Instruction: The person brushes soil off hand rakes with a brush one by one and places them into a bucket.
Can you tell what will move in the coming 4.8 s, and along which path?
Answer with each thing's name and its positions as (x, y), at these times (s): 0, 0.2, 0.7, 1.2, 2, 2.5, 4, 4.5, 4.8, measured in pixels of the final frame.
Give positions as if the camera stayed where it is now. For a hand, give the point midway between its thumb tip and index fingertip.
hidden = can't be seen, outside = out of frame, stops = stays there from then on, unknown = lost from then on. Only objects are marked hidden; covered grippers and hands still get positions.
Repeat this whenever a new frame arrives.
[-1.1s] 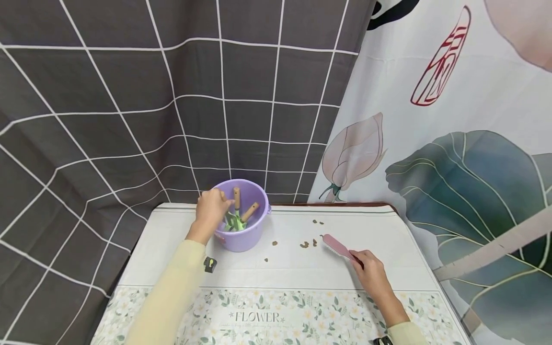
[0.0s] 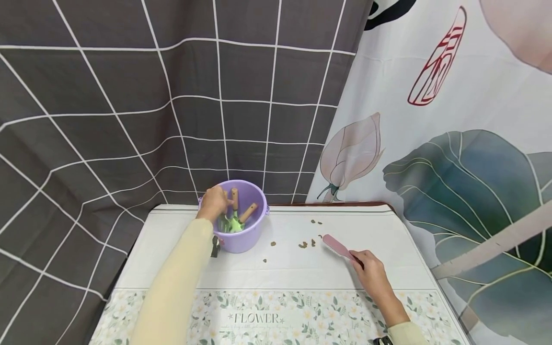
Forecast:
pink cleaning brush: (342, 251) (342, 251) (343, 251) (344, 252) (345, 252) (346, 254) (336, 271) stops
left hand: (232, 204) (233, 204) (236, 200) (232, 199) (233, 197) (232, 201) (253, 274) (254, 282) (258, 283)
right hand: (355, 258) (355, 258) (356, 258) (356, 258) (357, 258) (358, 261) (346, 282) stops

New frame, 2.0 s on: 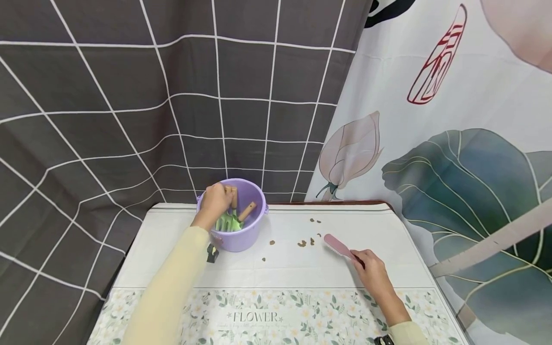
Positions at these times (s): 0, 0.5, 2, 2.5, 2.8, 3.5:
pink cleaning brush: (344, 251) (345, 253) (335, 269) (335, 271) (335, 272) (331, 281)
left hand: (232, 196) (231, 200) (252, 273) (253, 281) stops
right hand: (356, 257) (357, 260) (345, 280) (344, 280) (346, 283) (340, 289)

